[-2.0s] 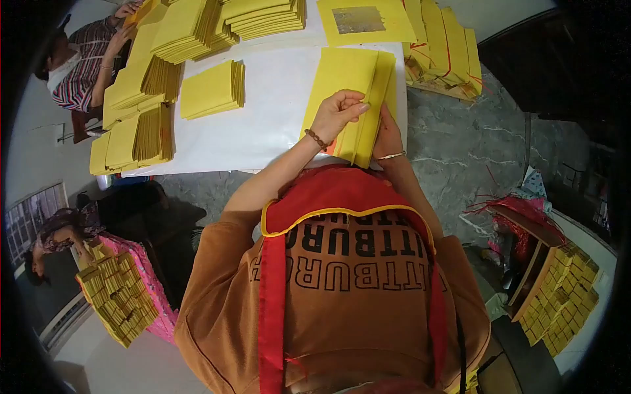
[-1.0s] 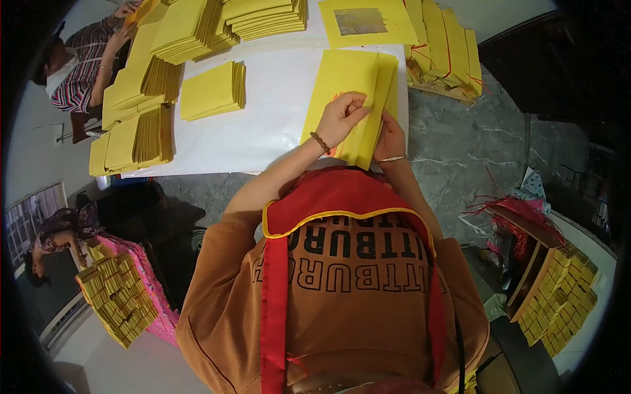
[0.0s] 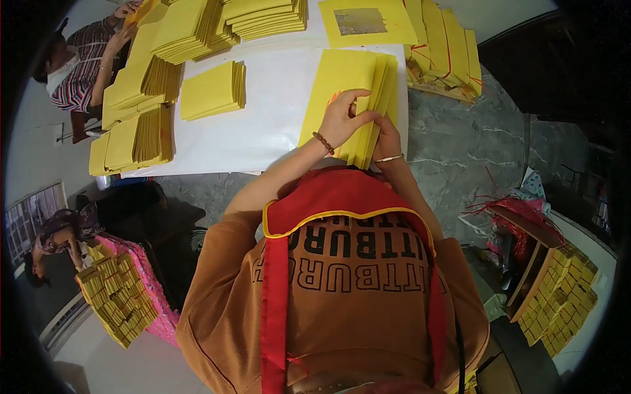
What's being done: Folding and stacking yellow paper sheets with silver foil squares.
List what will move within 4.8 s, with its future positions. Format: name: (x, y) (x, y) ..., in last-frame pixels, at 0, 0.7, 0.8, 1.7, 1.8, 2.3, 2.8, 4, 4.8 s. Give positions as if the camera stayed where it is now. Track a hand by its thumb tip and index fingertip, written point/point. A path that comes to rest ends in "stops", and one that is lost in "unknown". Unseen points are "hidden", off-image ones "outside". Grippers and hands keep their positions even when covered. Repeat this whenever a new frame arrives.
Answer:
left hand: (374, 116)/(365, 97) (373, 115)/(369, 97) (373, 116)/(370, 97) (376, 118)/(369, 98) (375, 118)/(369, 97) (365, 114)/(364, 102) (352, 110)/(351, 101) (359, 116)/(356, 106) (370, 119)/(364, 103)

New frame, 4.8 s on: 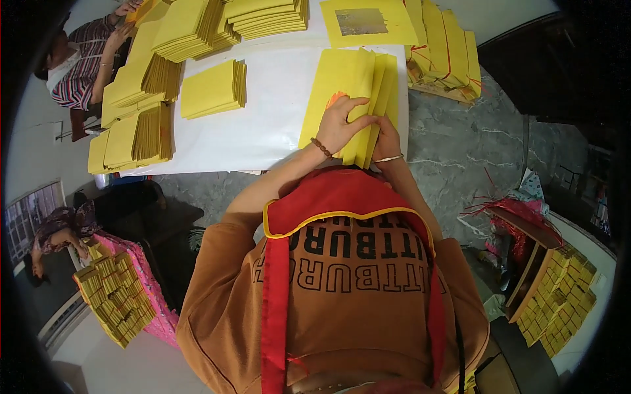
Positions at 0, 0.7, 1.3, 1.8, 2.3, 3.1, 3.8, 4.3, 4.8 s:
left hand: (371, 119)/(365, 103) (352, 114)/(350, 106) (358, 115)/(364, 105) (370, 120)/(365, 106) (369, 119)/(364, 105) (359, 115)/(361, 100) (354, 111)/(355, 96) (363, 116)/(360, 105) (361, 117)/(360, 105)

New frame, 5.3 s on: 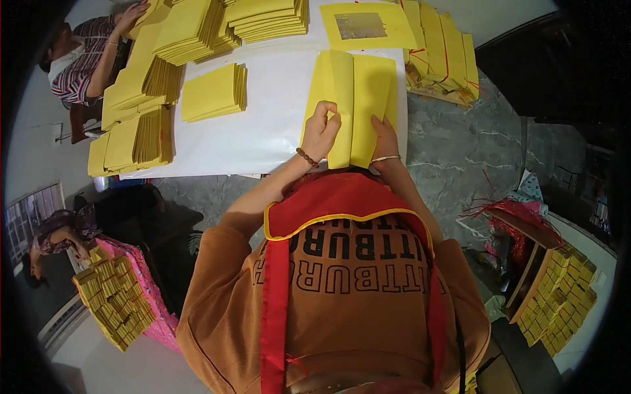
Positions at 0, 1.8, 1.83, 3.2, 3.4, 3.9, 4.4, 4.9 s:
yellow paper sheets with orange stripe: (340, 103) (308, 85) (309, 85) (351, 93) (345, 91) stops
left hand: (337, 117)/(334, 113) (298, 72)/(306, 71) (303, 73)/(309, 72) (361, 125)/(363, 112) (364, 119)/(360, 104) (362, 117)/(355, 97) (353, 107)/(356, 88) (370, 118)/(358, 91)
right hand: (372, 115)/(367, 105) (342, 85)/(325, 80) (345, 84)/(327, 80) (380, 99)/(358, 96) (383, 99)/(358, 92) (386, 101)/(353, 93) (373, 99)/(353, 92) (383, 100)/(362, 91)

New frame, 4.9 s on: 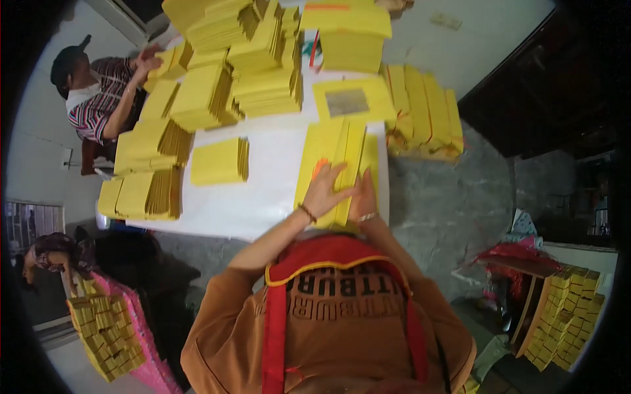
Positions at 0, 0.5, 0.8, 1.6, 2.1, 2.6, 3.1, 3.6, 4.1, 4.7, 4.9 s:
yellow paper sheets with orange stripe: (331, 163) (329, 165) (323, 165) (272, 159) stops
yellow sheet with large silver foil square: (351, 101) (351, 101) (351, 101) (351, 101) (351, 101) (352, 99) (355, 91) (355, 175) (361, 175) (398, 171) (436, 164)
yellow sheet with small silver patch: (320, 209) (320, 209) (320, 209) (320, 209) (320, 209) (320, 209) (320, 209) (320, 209) (320, 209) (320, 209) (338, 174)
plain yellow paper sheets: hidden hidden (350, 174) (350, 174) (351, 176) (349, 179) (351, 180) (390, 184) hidden hidden hidden
left hand: (354, 189)/(344, 165) (343, 183)/(338, 175) (336, 180)/(331, 175) (289, 176)/(296, 154) (302, 167)/(304, 146) (331, 121)/(332, 110) (347, 101)/(352, 96) (333, 155)/(341, 157) (329, 156)/(348, 162) (312, 156)/(321, 139) (302, 169)/(303, 153)
right hand: (366, 170)/(348, 163) (358, 171)/(340, 165) (349, 174)/(339, 168) (372, 179)/(366, 172) (381, 184)/(374, 179) (380, 187)/(373, 182) (378, 190)/(371, 185) (390, 179)/(376, 176) (388, 175)/(374, 172) (413, 184)/(406, 176) (447, 187)/(438, 175)

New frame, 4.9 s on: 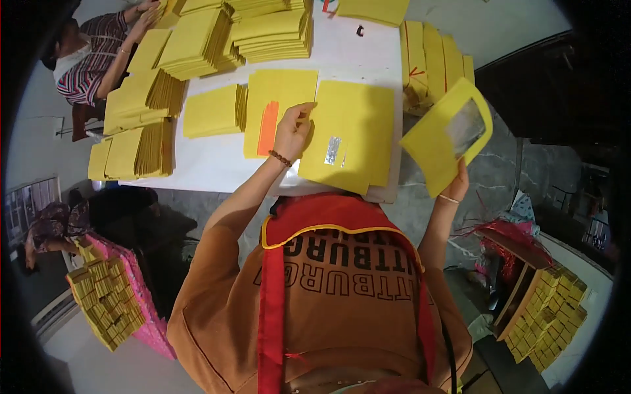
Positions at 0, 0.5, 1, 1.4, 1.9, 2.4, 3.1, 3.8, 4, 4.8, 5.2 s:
yellow sheet with large silver foil square: (452, 136) (451, 143) (454, 137) (454, 131) (446, 131) (438, 132) (377, 137) (450, 152) (442, 146) (447, 155) (444, 157)
yellow sheet with small silver patch: (349, 134) (348, 136) (357, 133) (370, 102) (357, 135) (358, 135) (358, 135) (358, 135) (357, 134) (349, 124) (347, 122)
left hand: (307, 124)/(310, 106) (311, 143)/(303, 122) (328, 141)/(325, 124) (333, 103)/(336, 92) (326, 145)/(328, 135) (328, 136)/(326, 121) (352, 135)/(346, 111) (324, 148)/(327, 132) (345, 182)/(354, 159) (319, 137)/(321, 143) (314, 135)/(317, 138)

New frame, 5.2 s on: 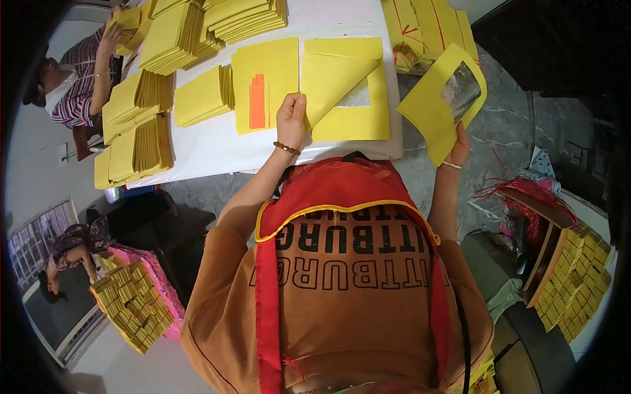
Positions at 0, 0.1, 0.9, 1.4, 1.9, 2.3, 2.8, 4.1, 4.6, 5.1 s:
yellow sheet with large silver foil square: (449, 102) (447, 103) (442, 98) (445, 96) (443, 98) (443, 96) (447, 100) (398, 84) (339, 86) (339, 88)
yellow sheet with small silver patch: (335, 79) (334, 78) (346, 81) (341, 78) (270, 27) (270, 16) (312, 25) stops
left hand: (303, 97)/(307, 100) (300, 97)/(306, 100) (326, 114)/(331, 100) (320, 104)/(323, 91) (243, 59)/(241, 49) (246, 40)/(245, 35) (296, 39)/(290, 33) (374, 94)/(362, 60) (346, 93)/(343, 86) (330, 85)/(338, 90)
right hand: (462, 126)/(453, 111) (460, 124)/(452, 110) (458, 122)/(449, 107) (460, 120)/(451, 105) (458, 121)/(449, 105) (458, 119)/(450, 103) (460, 124)/(453, 109) (409, 95)/(399, 84) (358, 89)/(347, 80) (356, 90)/(345, 81)

